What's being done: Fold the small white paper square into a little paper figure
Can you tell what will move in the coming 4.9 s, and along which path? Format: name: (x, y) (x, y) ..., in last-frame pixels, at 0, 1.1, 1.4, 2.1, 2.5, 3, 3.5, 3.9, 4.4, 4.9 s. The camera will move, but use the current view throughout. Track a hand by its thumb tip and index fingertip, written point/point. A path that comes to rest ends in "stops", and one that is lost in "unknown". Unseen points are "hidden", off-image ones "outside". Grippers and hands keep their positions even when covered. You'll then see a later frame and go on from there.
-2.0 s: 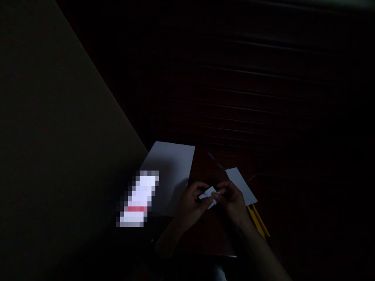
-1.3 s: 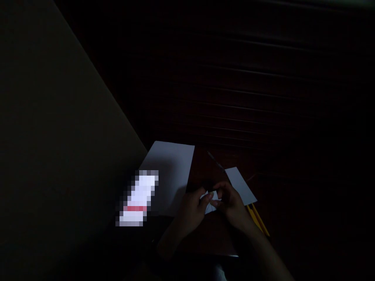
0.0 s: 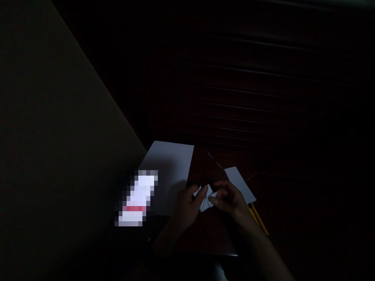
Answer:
small folded white paper: (206, 198) (202, 189) (204, 193) (205, 193) (205, 194) stops
left hand: (206, 190)/(201, 202) (204, 186)/(201, 182) (205, 189)/(203, 179) (208, 196)/(207, 182) (208, 198)/(207, 182) (210, 203)/(209, 185) (211, 204)/(211, 187) (212, 198)/(213, 195) (209, 193)/(208, 190) (209, 193)/(210, 192)
right hand: (215, 200)/(217, 187) (210, 197)/(211, 191) (213, 195)/(212, 193) (214, 197)/(213, 192) (212, 199)/(211, 194) (215, 204)/(213, 202) (216, 205)/(215, 205) (216, 202)/(213, 204) (220, 192)/(218, 194) (214, 194)/(215, 200)

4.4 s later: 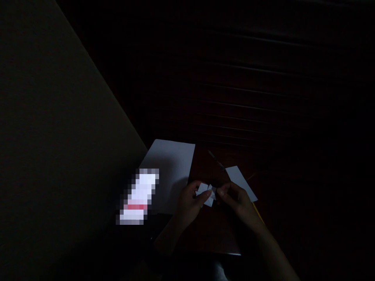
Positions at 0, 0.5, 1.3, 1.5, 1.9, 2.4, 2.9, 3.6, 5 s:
left hand: (210, 191)/(209, 189) (210, 191)/(211, 191) (207, 187)/(208, 193) (208, 187)/(208, 193) (210, 189)/(211, 198) (211, 190)/(213, 198) (211, 189)/(212, 197) (213, 191)/(215, 193) (211, 191)/(212, 196)
right hand: (222, 191)/(220, 193) (215, 193)/(216, 199) (215, 193)/(216, 188) (212, 201)/(212, 191) (213, 203)/(211, 199) (216, 201)/(211, 199) (214, 196)/(213, 199) (219, 192)/(221, 192) (220, 192)/(222, 185)

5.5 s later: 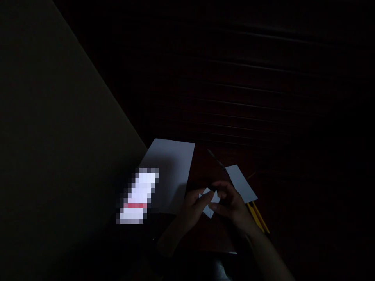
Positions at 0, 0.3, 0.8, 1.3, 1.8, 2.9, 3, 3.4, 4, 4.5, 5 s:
small folded white paper: (210, 203) (212, 198) (214, 198) (212, 195) (209, 197) (213, 193) (213, 193) (212, 191) stops
left hand: (212, 193)/(216, 199) (211, 191)/(210, 201) (210, 190)/(210, 200) (209, 190)/(208, 199) (211, 190)/(210, 184) (208, 192)/(211, 190) (208, 191)/(210, 189) (210, 195)/(212, 191) (209, 198)/(211, 195) (210, 202)/(211, 200) (211, 202)/(210, 202)
right hand: (213, 205)/(216, 186) (215, 201)/(219, 185) (216, 195)/(219, 185) (216, 191)/(220, 182) (213, 195)/(216, 201) (215, 194)/(212, 187) (214, 195)/(212, 187) (216, 195)/(214, 195) (215, 199)/(214, 196) (216, 203)/(215, 198) (215, 202)/(215, 201)

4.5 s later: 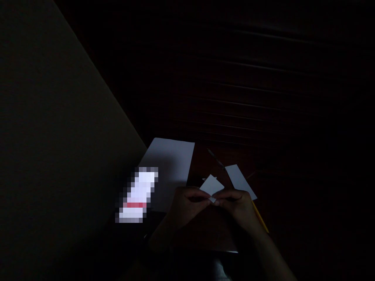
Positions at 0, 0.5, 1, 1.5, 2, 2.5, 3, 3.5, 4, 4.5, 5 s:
small folded white paper: (212, 187) (212, 188) (211, 189) (213, 188) (214, 186) (214, 186) (214, 185) (213, 186) (213, 186) (210, 188) (211, 194)
left hand: (210, 201)/(211, 199) (211, 202)/(211, 201) (211, 202)/(210, 202) (211, 199)/(209, 193) (211, 195)/(209, 192) (210, 193)/(209, 191) (211, 194)/(210, 192) (209, 192)/(209, 191) (210, 195)/(207, 190) (209, 195)/(202, 185) (209, 202)/(205, 190)
right hand: (216, 202)/(215, 198) (216, 202)/(215, 200) (215, 199)/(217, 199) (216, 197)/(218, 198) (217, 194)/(218, 196) (218, 194)/(218, 197) (218, 193)/(219, 196) (217, 193)/(218, 191) (218, 193)/(222, 192) (215, 196)/(221, 190) (214, 205)/(218, 186)

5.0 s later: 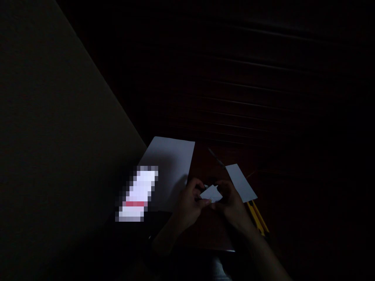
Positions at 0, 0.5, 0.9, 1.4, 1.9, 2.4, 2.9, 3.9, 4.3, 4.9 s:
left hand: (209, 202)/(205, 189) (211, 205)/(206, 192) (208, 207)/(206, 195) (209, 207)/(207, 192) (212, 207)/(213, 196) (212, 207)/(213, 194) (212, 197)/(210, 192) (209, 192)/(209, 189) (208, 191)/(210, 187) (209, 193)/(209, 191)
right hand: (214, 204)/(218, 185) (213, 207)/(214, 187) (214, 210)/(213, 189) (214, 207)/(213, 189) (214, 207)/(213, 191) (215, 213)/(214, 195) (212, 204)/(216, 183) (216, 210)/(214, 198) (215, 206)/(213, 199) (212, 206)/(212, 201)

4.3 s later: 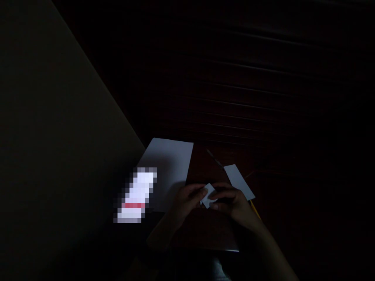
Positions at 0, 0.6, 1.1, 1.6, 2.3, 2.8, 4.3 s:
left hand: (206, 191)/(209, 187) (207, 193)/(208, 192) (209, 196)/(208, 195) (208, 194)/(209, 194) (208, 193)/(207, 193) (207, 191)/(207, 191) (211, 196)/(207, 190)
right hand: (213, 206)/(212, 199) (211, 206)/(211, 201) (213, 205)/(213, 203) (212, 198)/(214, 199) (209, 201)/(209, 198) (211, 196)/(211, 196) (217, 190)/(216, 193)

